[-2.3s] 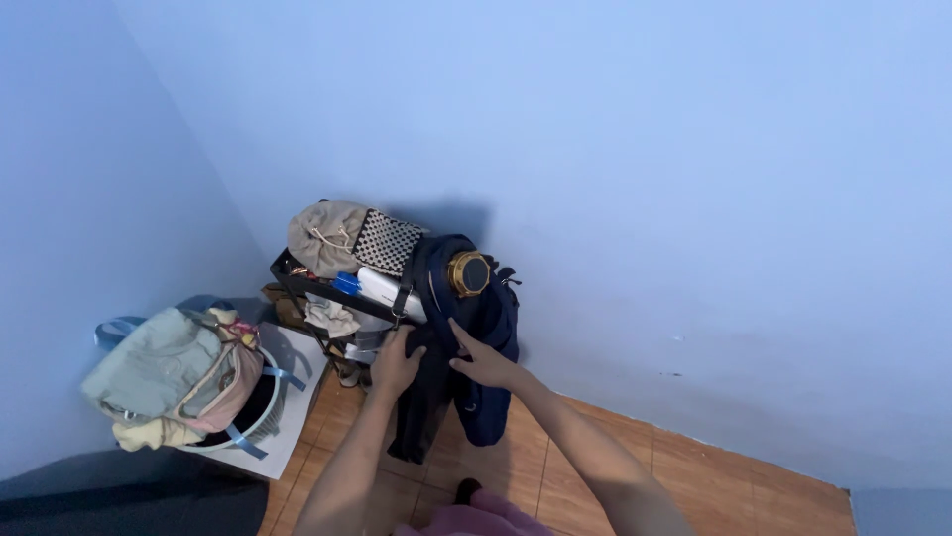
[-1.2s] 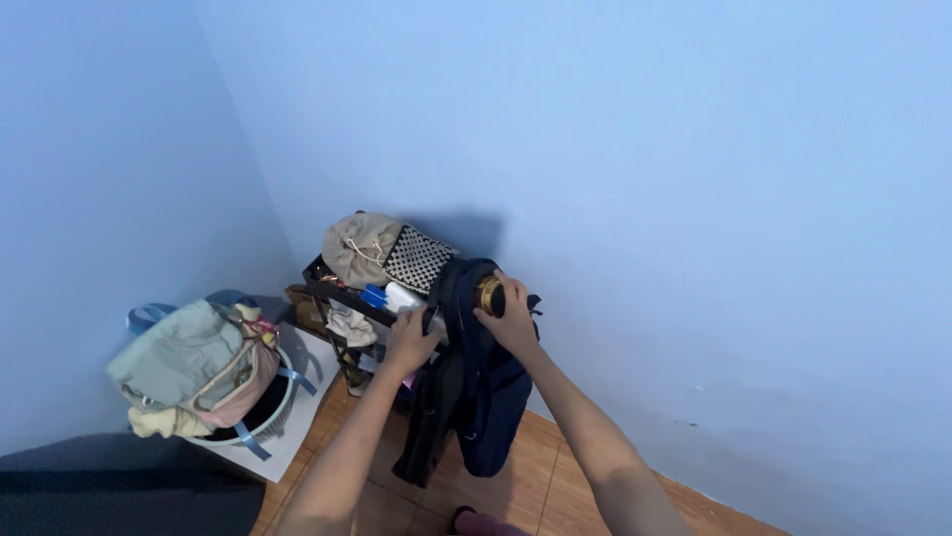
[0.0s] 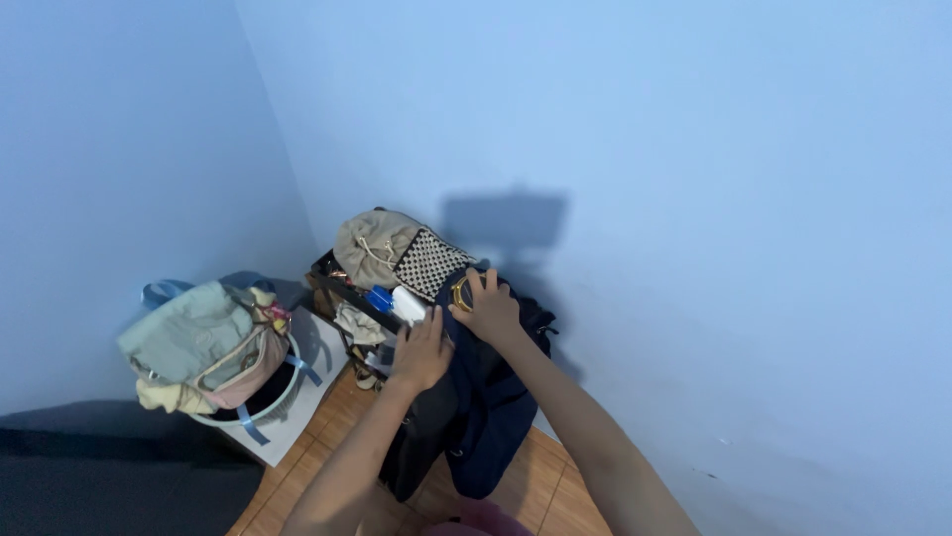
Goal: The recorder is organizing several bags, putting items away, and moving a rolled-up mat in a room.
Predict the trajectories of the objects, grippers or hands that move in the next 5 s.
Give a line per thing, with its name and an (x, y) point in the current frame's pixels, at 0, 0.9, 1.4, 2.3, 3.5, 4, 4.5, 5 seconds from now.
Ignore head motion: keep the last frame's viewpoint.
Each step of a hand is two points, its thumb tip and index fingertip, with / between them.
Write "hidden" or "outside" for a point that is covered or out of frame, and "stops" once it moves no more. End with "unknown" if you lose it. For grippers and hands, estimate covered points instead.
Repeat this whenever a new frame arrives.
navy blue tote bag: (494, 409) (494, 409) (494, 409) (487, 408) (485, 405) (485, 405) (478, 400) (479, 398)
left hand: (448, 347)/(432, 306) (461, 334)/(435, 301) (448, 327)/(439, 300) (460, 315)/(437, 297) (472, 304)/(466, 288) (446, 293)/(435, 291) (458, 307)/(442, 291) (460, 312)/(438, 292)
right hand: (451, 314)/(469, 271) (478, 298)/(485, 270) (509, 303)/(512, 277) (475, 322)/(485, 273) (474, 326)/(497, 267) (472, 332)/(491, 278) (474, 326)/(497, 272) (492, 320)/(510, 284)

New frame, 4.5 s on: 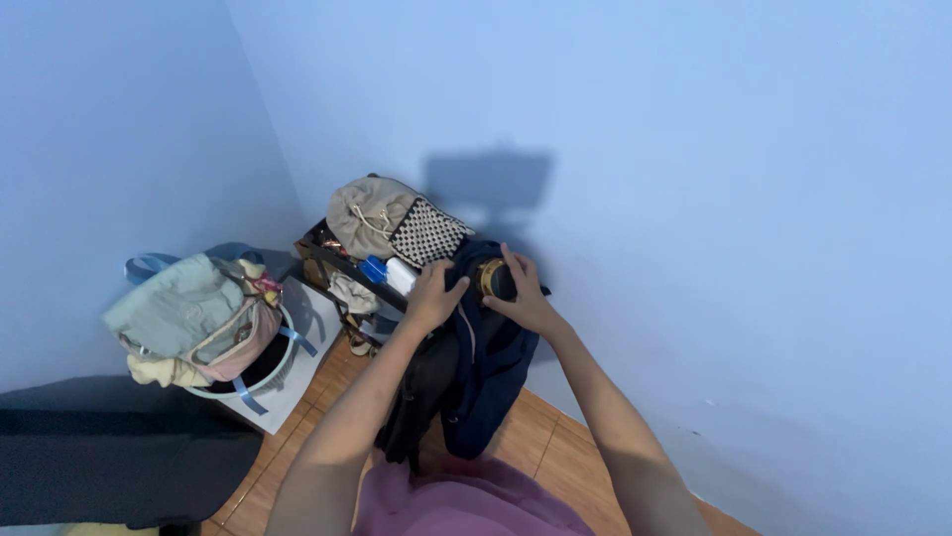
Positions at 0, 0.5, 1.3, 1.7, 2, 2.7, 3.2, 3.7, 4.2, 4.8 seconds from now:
navy blue tote bag: (488, 372) (488, 370) (489, 375) (488, 385) (515, 376) (539, 412) (475, 511) outside outside (90, 496)
left hand: (466, 279)/(449, 263) (468, 285)/(444, 264) (462, 316)/(443, 264) (468, 307)/(448, 257) (491, 299)/(501, 258) (486, 305)/(488, 264) (498, 462)/(509, 423) outside outside outside
right hand: (484, 299)/(505, 244) (502, 293)/(519, 257) (481, 316)/(480, 298) (542, 282)/(536, 273) (575, 297)/(569, 282) (576, 337)/(566, 317) (562, 405)/(572, 376) outside outside (227, 407)/(221, 376)

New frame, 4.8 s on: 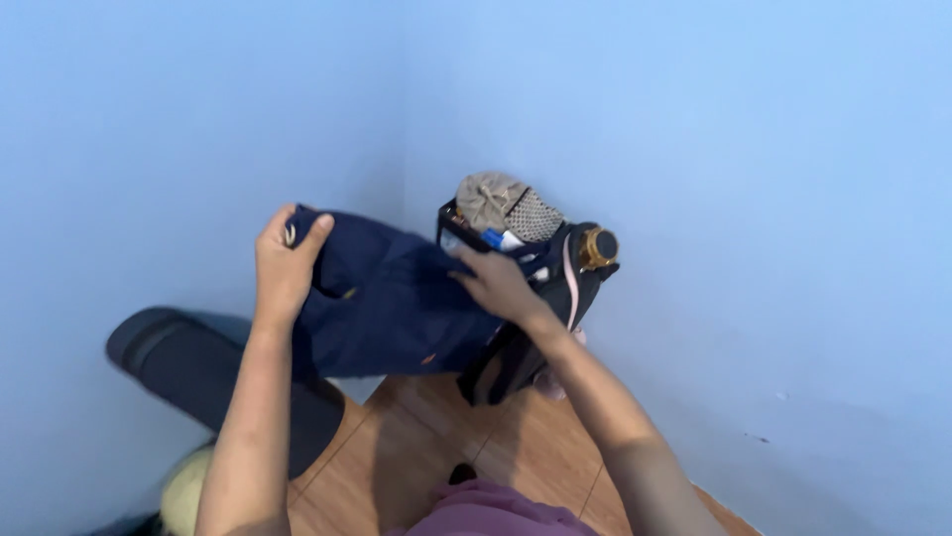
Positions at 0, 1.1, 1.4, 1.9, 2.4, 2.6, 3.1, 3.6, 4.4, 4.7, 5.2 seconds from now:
navy blue tote bag: (390, 302) (508, 144) (510, 176) stops
small pink shoulder bag: (553, 380) (553, 380) (553, 380) (553, 380) (567, 383) (566, 380) (564, 376) (568, 372) (616, 345) (641, 362) (605, 408)
left hand: (332, 222)/(330, 226) (477, 148)/(461, 113) (486, 165)/(479, 133) (512, 173)/(513, 149) (568, 285)/(564, 259) (556, 304)/(555, 277) (553, 299)/(555, 279) (554, 297)/(558, 279) (583, 285)/(590, 245) (661, 293)/(660, 254) (759, 293)/(756, 315)
right hand: (454, 276)/(451, 255) (552, 118)/(562, 93) (522, 186)/(536, 163) (611, 197)/(608, 195) (571, 297)/(582, 290) (572, 294)/(585, 290) (572, 293)/(585, 289) (616, 228)/(620, 224) (721, 228)/(720, 232) (785, 225)/(779, 227) (660, 363)/(723, 336)

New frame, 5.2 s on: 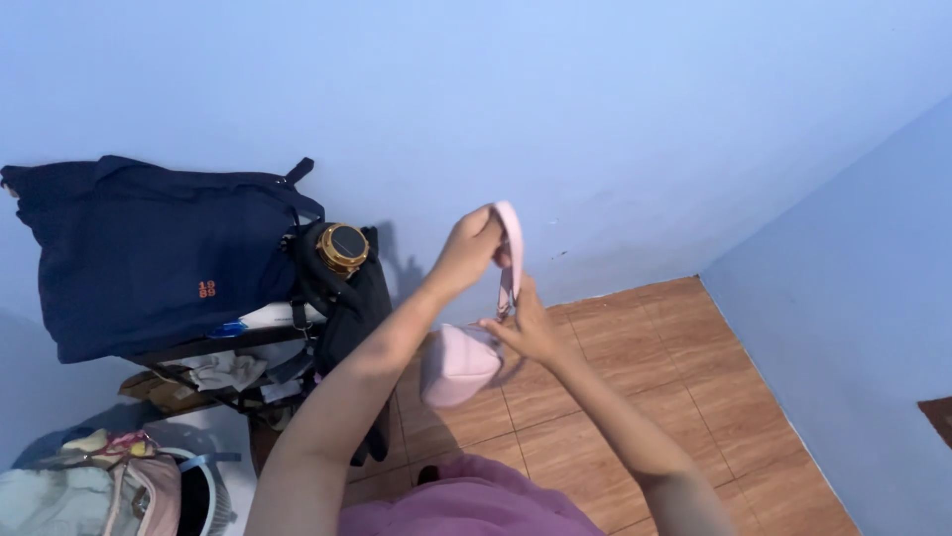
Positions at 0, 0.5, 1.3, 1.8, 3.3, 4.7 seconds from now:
small pink shoulder bag: (464, 362) (403, 315) (163, 246) (136, 245) (143, 254) (143, 254)
black quilted laptop bag: (357, 335) (357, 335) (357, 335) (357, 335) (357, 335) (427, 330)
left hand: (503, 214)/(514, 233) (419, 111)/(409, 116) (15, 259)/(4, 246) (147, 250)/(123, 220) (329, 259)/(312, 255) (330, 251)/(324, 230)
right hand: (478, 323)/(502, 261) (453, 316)/(453, 304) (155, 184)/(150, 142) (165, 226)/(154, 209) (349, 272)/(348, 224) (393, 249)/(401, 257)

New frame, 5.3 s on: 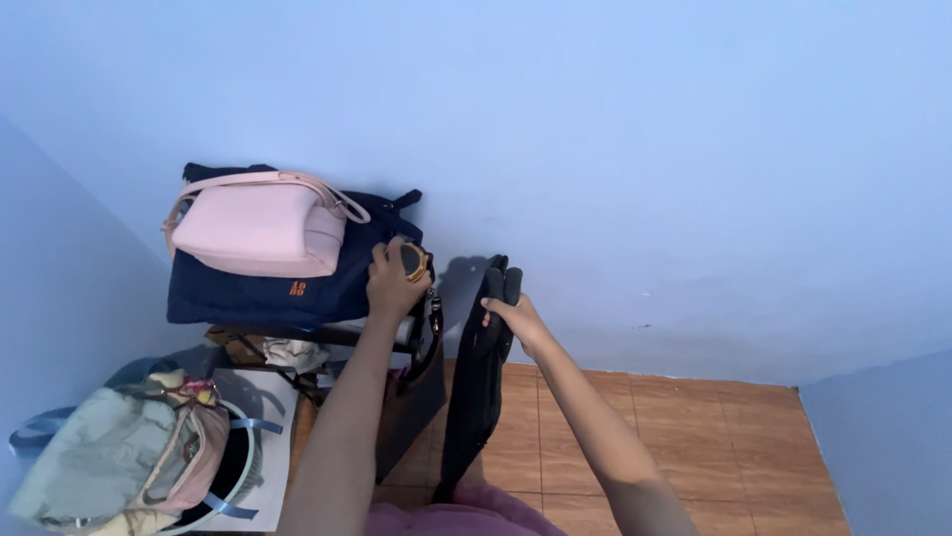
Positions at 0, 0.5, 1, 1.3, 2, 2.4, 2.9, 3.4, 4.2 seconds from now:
black quilted laptop bag: (476, 380) (467, 371) (425, 375) (381, 393) (131, 481) (139, 319) (182, 102) (253, 130) (202, 120)
left hand: (427, 273)/(400, 238) (428, 272)/(401, 236) (443, 370)/(413, 305) (354, 389)/(344, 355) outside outside (57, 193)/(44, 168) (135, 145)/(118, 142) (147, 226)/(164, 206)
right hand: (485, 300)/(486, 307) (448, 294)/(453, 281) (444, 286)/(439, 287) (395, 323)/(389, 302) (326, 423)/(360, 338) (345, 298)/(349, 272) (374, 134)/(394, 103) (378, 153)/(404, 137) (420, 228)/(433, 204)

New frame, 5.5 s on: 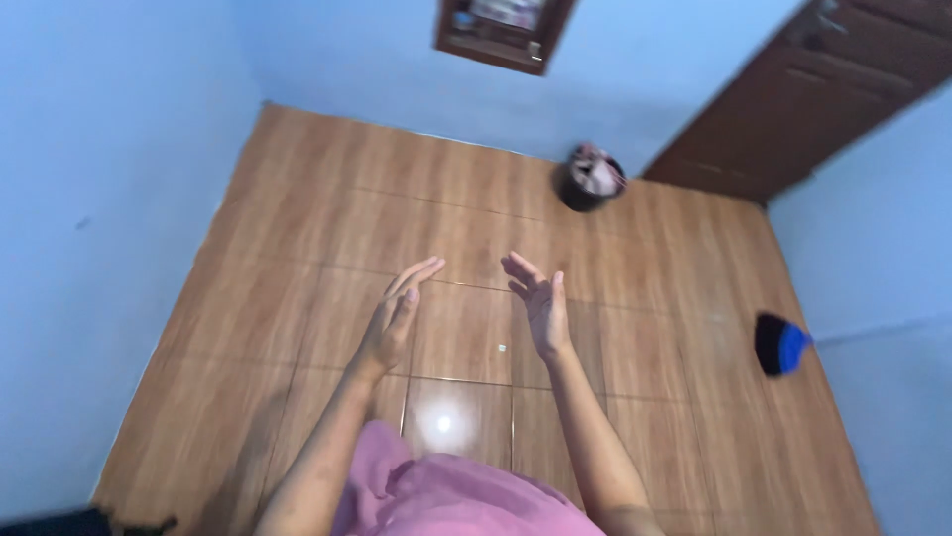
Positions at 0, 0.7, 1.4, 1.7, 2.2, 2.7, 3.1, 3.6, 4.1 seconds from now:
pale pinkish-grey cloth bag: (595, 174) (595, 174) (595, 174) (595, 174) (595, 174) (595, 174) (605, 163) (630, 82) (614, 70)
left hand: (412, 289)/(438, 264) (543, 91)/(559, 100) (678, 51)/(686, 62) (672, 47)/(675, 57) (662, 33)/(663, 42) (613, 112)/(612, 118) (607, 128)/(605, 130) (654, 47)/(645, 48) (652, 5)/(646, 1)
right hand: (562, 271)/(511, 255) (643, 154)/(607, 146) (747, 110)/(714, 109) (751, 80)/(720, 83) (720, 52)/(706, 57) (604, 163)/(604, 162) (606, 161)/(610, 159) (655, 83)/(646, 72) (627, 33)/(618, 36)

